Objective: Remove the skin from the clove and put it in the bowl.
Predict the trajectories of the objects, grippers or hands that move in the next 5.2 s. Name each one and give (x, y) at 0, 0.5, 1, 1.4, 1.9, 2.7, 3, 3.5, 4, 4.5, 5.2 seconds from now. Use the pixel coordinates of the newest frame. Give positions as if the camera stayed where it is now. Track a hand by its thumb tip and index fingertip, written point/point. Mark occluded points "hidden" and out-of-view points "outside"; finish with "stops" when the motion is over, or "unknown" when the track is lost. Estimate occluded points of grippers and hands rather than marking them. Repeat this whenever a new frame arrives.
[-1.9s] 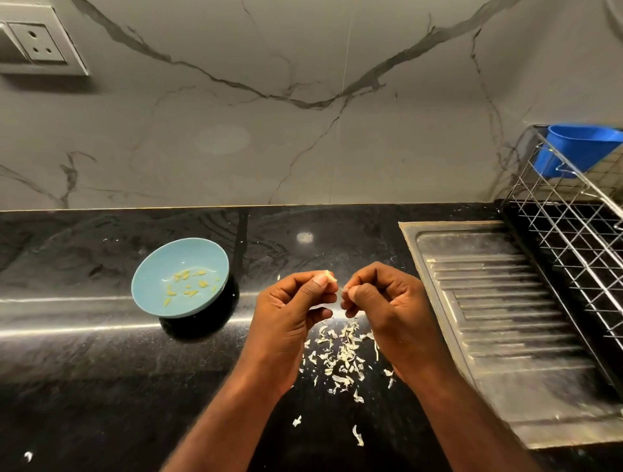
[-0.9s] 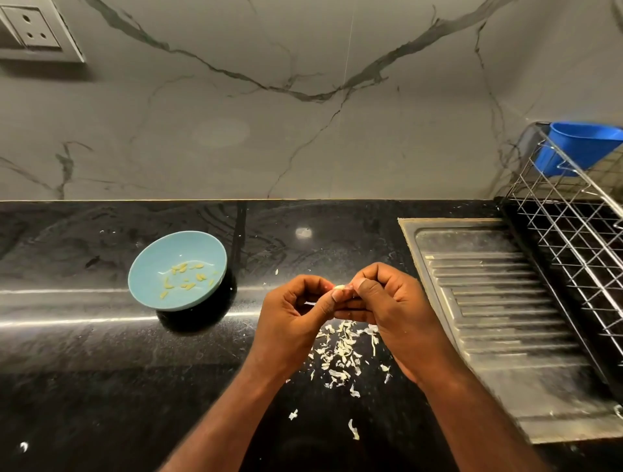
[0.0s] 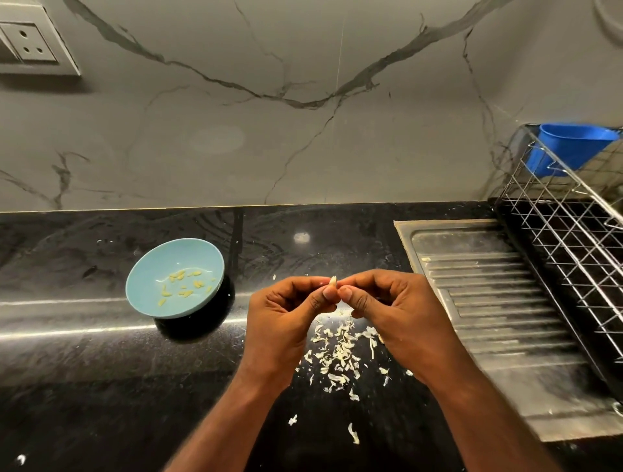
small pale garlic clove: (333, 281) (333, 283) (331, 289) (327, 294) (330, 293) (332, 288) (328, 290) (330, 292) (341, 286) (337, 291) (334, 288)
left hand: (334, 293)/(333, 282) (335, 292)/(334, 288) (332, 292)/(334, 293) (331, 292)/(331, 298) (344, 292)/(331, 301) (335, 291)/(337, 287) (333, 291)/(332, 292) (332, 291)/(333, 295) (322, 294)/(320, 282) (338, 294)/(339, 288) (335, 294)/(336, 288)
right hand: (339, 291)/(334, 286) (337, 291)/(329, 283) (334, 295)/(329, 287) (333, 298)/(326, 291) (336, 298)/(328, 293) (337, 287)/(335, 280) (331, 296)/(324, 286) (330, 295)/(324, 285) (344, 286)/(346, 269) (343, 290)/(339, 282) (340, 293)/(332, 278)

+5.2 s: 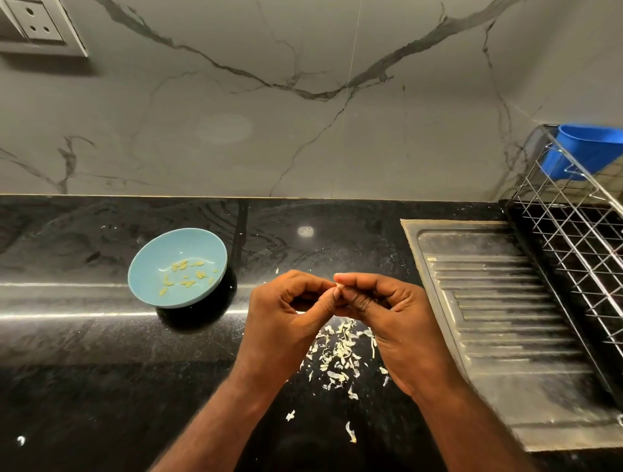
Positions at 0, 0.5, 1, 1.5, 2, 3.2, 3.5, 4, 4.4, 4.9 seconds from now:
small pale garlic clove: (339, 287) (332, 285) (336, 286) (331, 291) (332, 293) (338, 290) (334, 289) (332, 289) (334, 294) (303, 283)
left hand: (340, 293)/(340, 287) (337, 287)/(336, 287) (339, 286)/(336, 288) (331, 289)/(333, 298) (334, 291)/(335, 295) (333, 287)/(337, 294) (333, 290)/(339, 291) (332, 292)/(336, 294) (335, 291)/(328, 299) (294, 324)/(298, 330)
right hand: (344, 292)/(337, 276) (337, 290)/(330, 276) (334, 295)/(334, 280) (332, 301)/(330, 286) (333, 303)/(329, 288) (334, 299)/(345, 257) (336, 297)/(335, 283) (337, 296)/(333, 279) (340, 295)/(339, 281) (302, 286)/(301, 278)

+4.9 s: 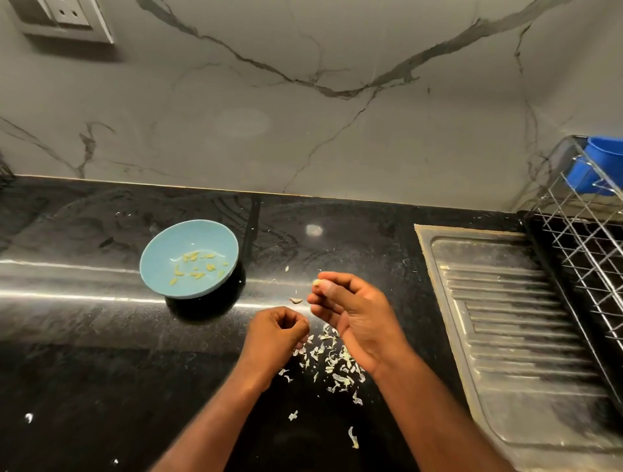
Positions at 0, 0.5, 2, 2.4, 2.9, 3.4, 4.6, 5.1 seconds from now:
small pale garlic clove: (317, 283) (217, 258) hidden hidden hidden hidden hidden hidden
plump white garlic clove: hidden hidden (324, 300) (345, 299) (357, 300) (343, 302) (349, 288) (348, 292)
left hand: (304, 324)/(308, 330) (280, 331)/(286, 324) (299, 305)/(303, 294) (348, 300)/(350, 298) (359, 303)/(360, 306) (348, 305)/(339, 310) (344, 291)/(349, 284) (342, 293)/(349, 289)
right hand: (317, 286)/(316, 278) (222, 253)/(217, 255) (330, 303)/(323, 305) (347, 298)/(345, 290) (358, 303)/(359, 295) (345, 308)/(344, 299) (344, 288)/(345, 291) (342, 290)/(344, 297)

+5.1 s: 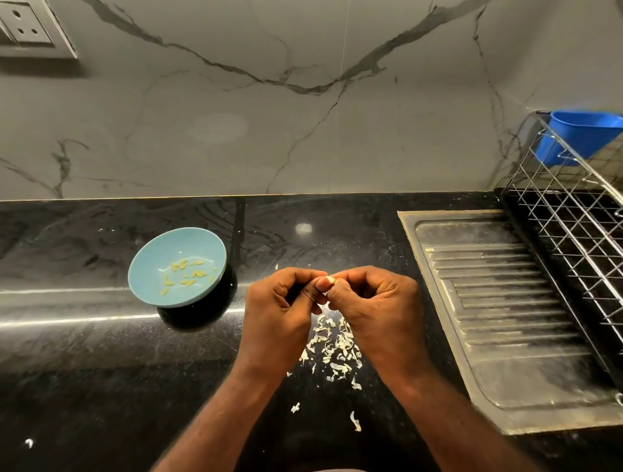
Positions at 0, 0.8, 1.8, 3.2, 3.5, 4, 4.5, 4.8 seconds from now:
plump white garlic clove: (330, 280) (328, 270) (333, 271) (331, 274) (326, 273) (325, 268) (336, 273) (333, 276)
left hand: (325, 282)/(331, 277) (327, 277)/(335, 270) (332, 277)/(336, 262) (326, 275)/(334, 276) (319, 268)/(332, 269) (317, 267)/(327, 260) (331, 278)/(331, 262) (329, 268)/(339, 271)
right hand: (323, 278)/(327, 285) (327, 271)/(330, 273) (336, 271)/(332, 274) (327, 276)/(330, 282) (334, 274)/(336, 281) (342, 272)/(355, 281) (335, 273)/(335, 277) (328, 278)/(333, 280)

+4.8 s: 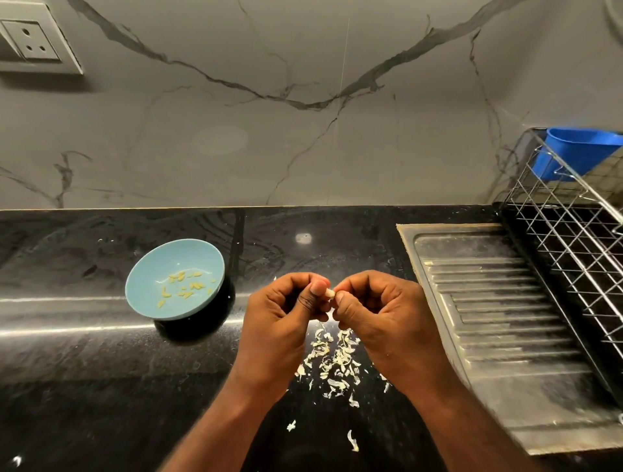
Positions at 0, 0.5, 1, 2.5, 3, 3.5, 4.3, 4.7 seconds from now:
plump white garlic clove: (330, 293) (332, 289) (315, 294) (199, 276) hidden hidden hidden hidden
left hand: (326, 285)/(336, 288) (328, 292)/(334, 275) (318, 296)/(320, 278) (206, 269)/(204, 265) (302, 331)/(309, 319) (298, 329)/(301, 312) (334, 305)/(333, 297) (334, 303)/(341, 299)
right hand: (325, 295)/(330, 297) (334, 290)/(334, 294) (359, 280)/(351, 296) (312, 321)/(319, 329) (335, 342)/(324, 327) (323, 285)/(328, 297) (330, 305)/(329, 303) (338, 298)/(335, 299)

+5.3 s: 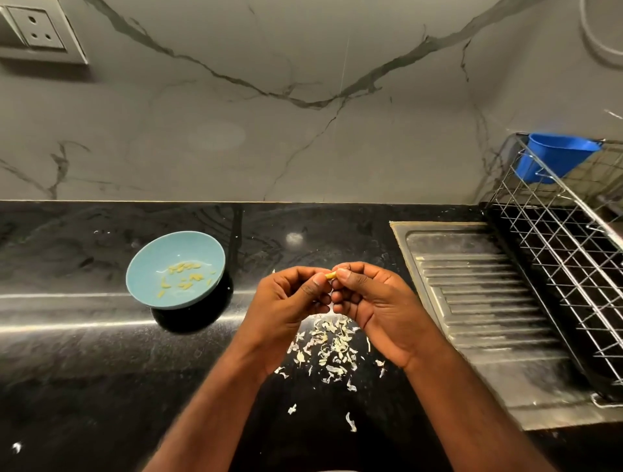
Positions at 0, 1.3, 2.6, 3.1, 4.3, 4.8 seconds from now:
yellowish garlic clove: (331, 275) (331, 289) (323, 342) stops
slim white garlic clove: (312, 287) (312, 287) (312, 287) (316, 288) (343, 270) (344, 272)
left hand: (324, 279)/(334, 278) (320, 299)/(320, 290) (291, 316)/(305, 309) (297, 306)/(301, 302) (342, 275)/(342, 266) (339, 276)/(339, 265)
right hand: (339, 276)/(330, 274) (334, 292)/(330, 292) (320, 293)/(320, 294) (319, 286)/(318, 290) (343, 273)/(342, 275) (346, 274)/(346, 281)

